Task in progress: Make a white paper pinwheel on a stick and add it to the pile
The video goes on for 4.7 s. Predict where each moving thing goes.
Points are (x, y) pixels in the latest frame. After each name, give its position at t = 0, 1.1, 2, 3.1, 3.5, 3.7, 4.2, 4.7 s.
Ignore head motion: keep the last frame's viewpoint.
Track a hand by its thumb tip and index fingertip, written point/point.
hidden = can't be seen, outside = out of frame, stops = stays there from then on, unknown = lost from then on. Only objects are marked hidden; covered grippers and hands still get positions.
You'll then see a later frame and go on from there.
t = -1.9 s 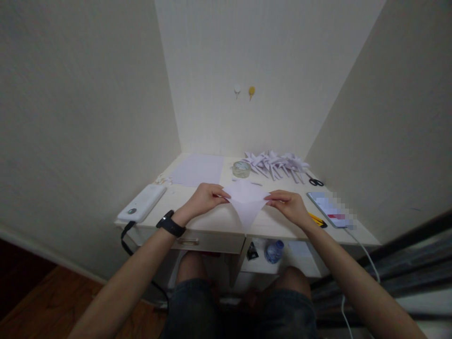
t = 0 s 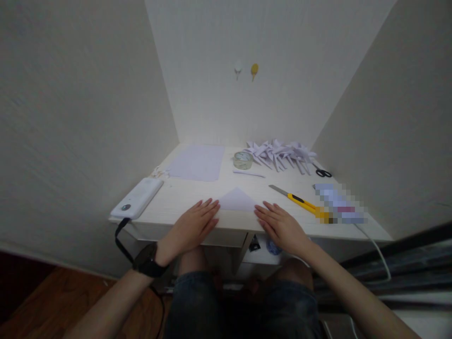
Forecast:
square of white paper: (237, 201) (250, 205) (250, 205) (250, 205) (253, 205) (252, 205) stops
yellow utility knife: (304, 203) (304, 203) (292, 211) (287, 213) (286, 212) (286, 213) (285, 213) (282, 214)
left hand: (217, 222)/(222, 207) (243, 223)/(247, 208) (248, 206)/(251, 194) (252, 211)/(257, 198) (252, 209)/(254, 200) (252, 206)/(253, 199) (250, 203)/(253, 197) (250, 202)/(252, 194)
right hand: (262, 222)/(252, 212) (279, 225)/(270, 215) (287, 211)/(280, 206) (277, 213)/(271, 207) (274, 213)/(269, 206) (275, 214)/(269, 207) (272, 214)/(266, 207) (255, 205)/(264, 207)

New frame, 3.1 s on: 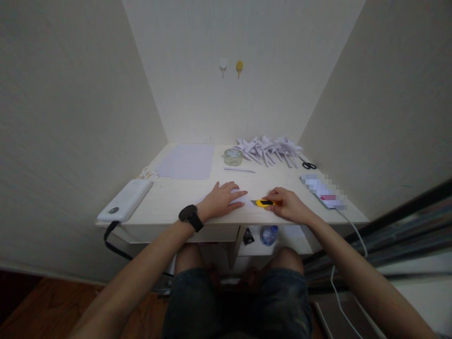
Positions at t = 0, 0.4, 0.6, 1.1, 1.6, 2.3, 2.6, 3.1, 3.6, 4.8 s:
left hand: (243, 205)/(247, 193) (243, 203)/(245, 195) (243, 201)/(243, 195) (241, 198)/(243, 192) (241, 198)/(242, 190) (234, 201)/(238, 190) stops
right hand: (266, 206)/(261, 201) (264, 206)/(259, 200) (265, 207)/(259, 200) (262, 207)/(257, 201) (245, 200)/(255, 201) (247, 201)/(256, 203) (253, 204)/(254, 202) (257, 206)/(255, 203) (257, 204)/(254, 201) (270, 202)/(268, 201)

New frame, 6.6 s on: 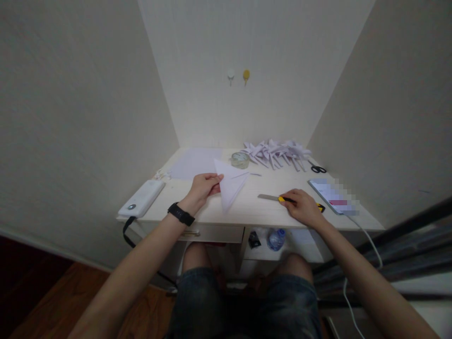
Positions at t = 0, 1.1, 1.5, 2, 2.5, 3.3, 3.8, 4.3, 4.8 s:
square of white paper: (230, 182) (253, 205) (248, 200) stops
yellow utility knife: (293, 202) (274, 200) stops
left hand: (227, 176)/(222, 179) (249, 206)/(252, 198) (246, 198)/(247, 188) (247, 199)/(244, 187) (248, 200)/(247, 189) (248, 203)/(256, 195) (248, 198)/(254, 190) stops
right hand: (283, 200)/(280, 198) (263, 199)/(260, 197) (267, 201)/(262, 198) (268, 204)/(263, 200) (259, 199)/(264, 200) (259, 201)/(264, 202) (258, 201)/(265, 203) (260, 202)/(264, 204) (266, 204)/(261, 200)

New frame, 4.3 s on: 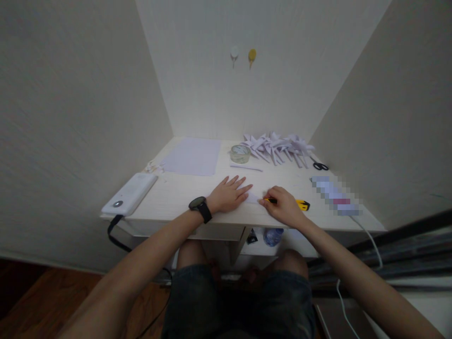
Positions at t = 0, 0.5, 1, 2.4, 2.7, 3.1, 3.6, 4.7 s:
yellow utility knife: (280, 202) (278, 199) (278, 198) (279, 197) (280, 197) (284, 196) (288, 196) (290, 184)
left hand: (247, 196)/(252, 186) (247, 196)/(252, 185) (247, 196)/(252, 186) (248, 196)/(252, 186) (250, 199)/(252, 186) (250, 199)/(252, 186) (250, 200)/(252, 186) (231, 179)/(225, 178)
right hand: (261, 200)/(266, 203) (267, 202)/(262, 198) (268, 201)/(261, 199) (271, 201)/(264, 198) (272, 201)/(265, 198) (277, 200)/(271, 197) (282, 201)/(276, 198) (281, 180)/(284, 178)

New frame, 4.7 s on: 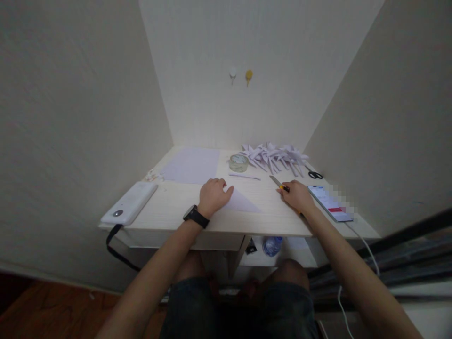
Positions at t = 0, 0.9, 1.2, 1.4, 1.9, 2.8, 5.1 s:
yellow utility knife: (287, 192) (285, 197) (280, 204) (278, 191) (297, 194) (312, 199) (309, 203)
left hand: (231, 187)/(224, 187) (249, 182)/(245, 175) (261, 209)/(255, 211) (261, 202)/(254, 207) (273, 201)/(267, 205) (247, 204)/(252, 205) (258, 207)/(259, 209)
right hand: (279, 188)/(281, 186) (292, 202)/(290, 197) (288, 208)/(281, 198) (297, 200)/(302, 193) (276, 198)/(273, 197) (290, 196)/(291, 195) (278, 205)/(280, 202)

